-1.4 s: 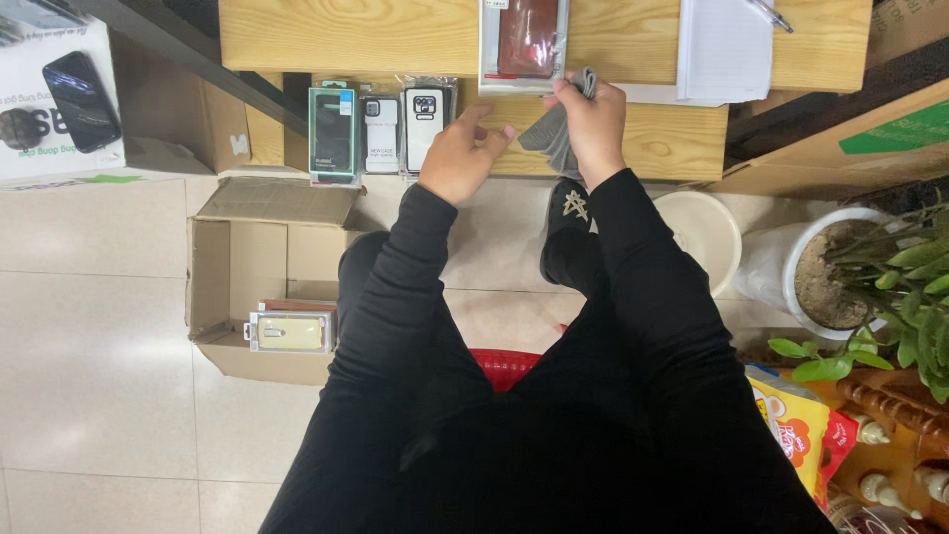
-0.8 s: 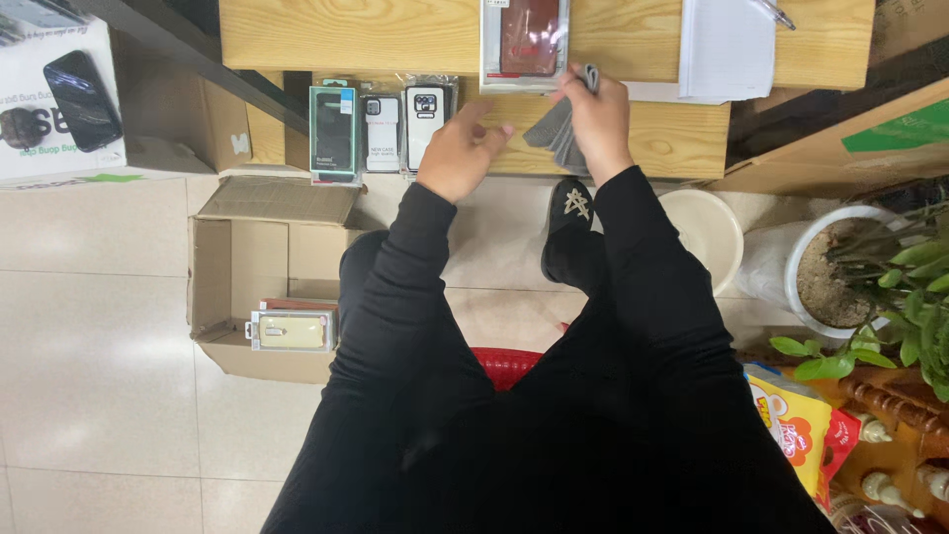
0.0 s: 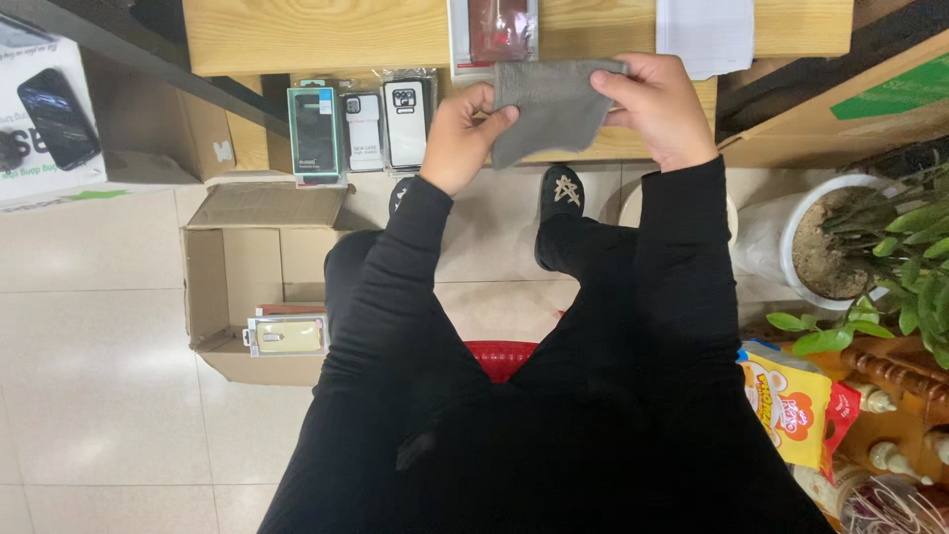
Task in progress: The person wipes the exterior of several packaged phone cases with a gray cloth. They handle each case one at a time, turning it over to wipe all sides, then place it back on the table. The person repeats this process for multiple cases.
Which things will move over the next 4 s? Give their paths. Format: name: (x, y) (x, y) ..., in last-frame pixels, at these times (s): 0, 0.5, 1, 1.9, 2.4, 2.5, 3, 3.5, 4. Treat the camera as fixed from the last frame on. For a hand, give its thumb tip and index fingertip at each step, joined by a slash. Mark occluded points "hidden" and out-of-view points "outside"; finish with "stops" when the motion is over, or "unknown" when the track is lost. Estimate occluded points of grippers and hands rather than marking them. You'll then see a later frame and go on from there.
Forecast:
gray cloth: (552, 105) (618, 34) (604, 25) (592, 31) stops
stack of packaged phone cases: (494, 24) (494, 24) (494, 24) (499, 32) (492, 76) (501, 48) (496, 5) (498, 6) (495, 24)
left hand: (514, 114)/(478, 130) (596, 54)/(573, 17) (533, 125)/(548, 116) (470, 82)/(480, 77) (492, 126)/(464, 51) (495, 110)/(467, 23) (489, 51)/outside (489, 56)/outside (486, 69)/(478, 1)
right hand: (594, 82)/(593, 96) outside/(670, 10) (555, 37)/outside (531, 70)/(537, 71) (516, 147)/(516, 70) (500, 112)/(527, 37) (471, 52)/(481, 69) (476, 57)/(476, 57) (491, 97)/(530, 36)

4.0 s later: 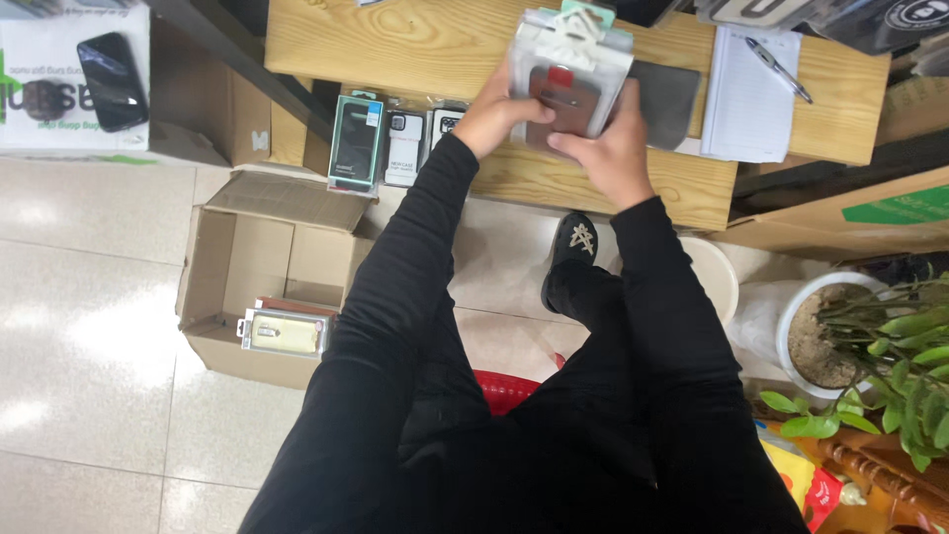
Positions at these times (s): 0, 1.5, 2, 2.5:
stack of packaged phone cases: (568, 80) (540, 161) (539, 155) (574, 147)
left hand: (555, 119)/(559, 58) (495, 154)/(536, 159) (521, 161)/(540, 133) (521, 125)/(515, 90)
right hand: (551, 144)/(599, 97) (535, 274)/(559, 198) (540, 244)/(569, 179) (580, 190)/(597, 131)

